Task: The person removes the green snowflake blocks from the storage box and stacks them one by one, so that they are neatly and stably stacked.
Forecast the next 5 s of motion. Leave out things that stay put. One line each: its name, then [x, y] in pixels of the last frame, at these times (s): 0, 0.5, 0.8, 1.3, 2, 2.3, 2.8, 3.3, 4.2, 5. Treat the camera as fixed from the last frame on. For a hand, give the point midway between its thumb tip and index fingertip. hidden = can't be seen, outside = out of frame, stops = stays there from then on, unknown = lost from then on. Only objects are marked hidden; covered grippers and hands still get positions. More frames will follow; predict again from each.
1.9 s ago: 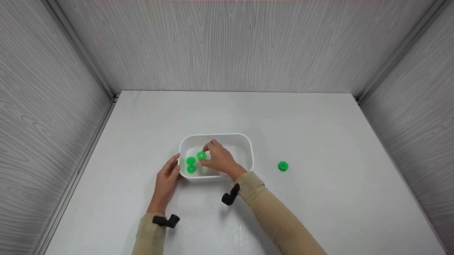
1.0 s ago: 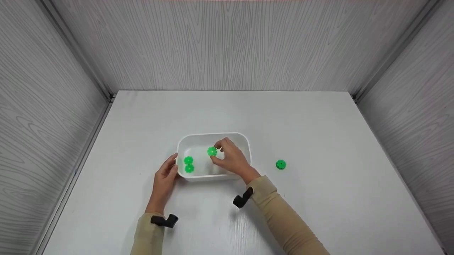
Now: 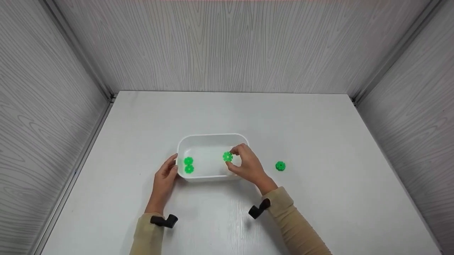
green snowflake block: [228, 157] [248, 155] [256, 156] [267, 158] [282, 163] stops
right hand: [226, 154] [247, 153] [254, 154] [266, 157] [280, 163] [280, 164] [280, 165] [279, 165] [271, 161] [252, 154]

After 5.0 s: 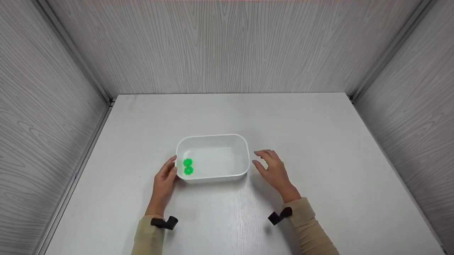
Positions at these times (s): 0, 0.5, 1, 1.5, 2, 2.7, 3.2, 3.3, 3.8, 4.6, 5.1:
right hand: [250, 154] [232, 156] [218, 154] [205, 155] [195, 157] [187, 158] [186, 158] stops

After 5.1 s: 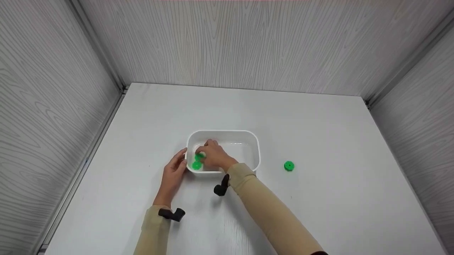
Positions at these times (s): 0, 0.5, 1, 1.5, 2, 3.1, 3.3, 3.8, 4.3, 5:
green snowflake block: [199, 157] [201, 157] [201, 154] [206, 154] [212, 153] [224, 153] [227, 154] [235, 153] [249, 153] [266, 157]
right hand: [195, 154] [198, 154] [198, 151] [202, 152] [208, 150] [221, 150] [223, 151] [233, 151] [246, 151] [262, 154]

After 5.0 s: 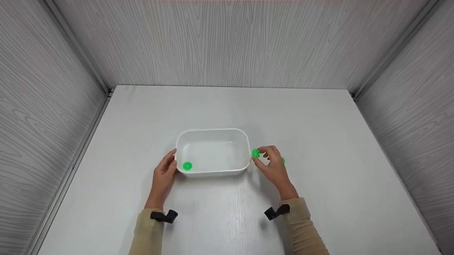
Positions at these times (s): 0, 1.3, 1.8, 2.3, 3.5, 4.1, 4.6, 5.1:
green snowflake block: [256, 154] [281, 159] [280, 160] [280, 160] hidden [279, 161] stops
right hand: [252, 151] [277, 157] [278, 157] [277, 157] [260, 153] [245, 151] [229, 152] [215, 148]

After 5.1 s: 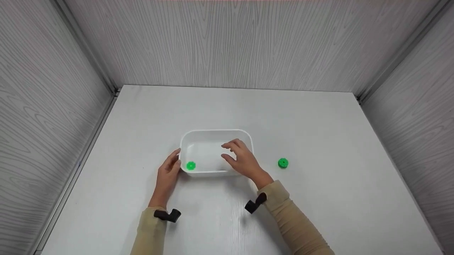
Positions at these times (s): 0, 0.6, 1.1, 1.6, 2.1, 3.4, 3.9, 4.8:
green snowflake block: [191, 166] [191, 166] [191, 166] [191, 166] [191, 166] [194, 163] [194, 163] [196, 156]
right hand: [219, 148] [204, 149] [198, 156] [191, 158] [189, 161] [191, 161] [191, 161] [194, 153]

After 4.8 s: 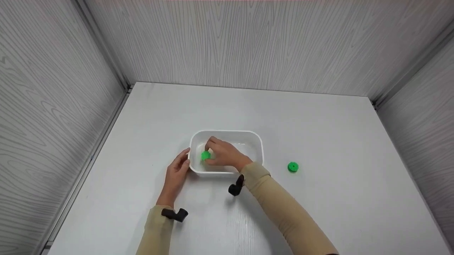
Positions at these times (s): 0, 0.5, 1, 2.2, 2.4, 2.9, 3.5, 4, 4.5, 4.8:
green snowflake block: [206, 156] [214, 155] [221, 152] [254, 163] [248, 167] [248, 167] [248, 167] [245, 164] stops
right hand: [204, 152] [212, 152] [219, 149] [251, 145] [256, 144] [243, 150] [243, 158] [240, 154] [240, 160] [239, 160]

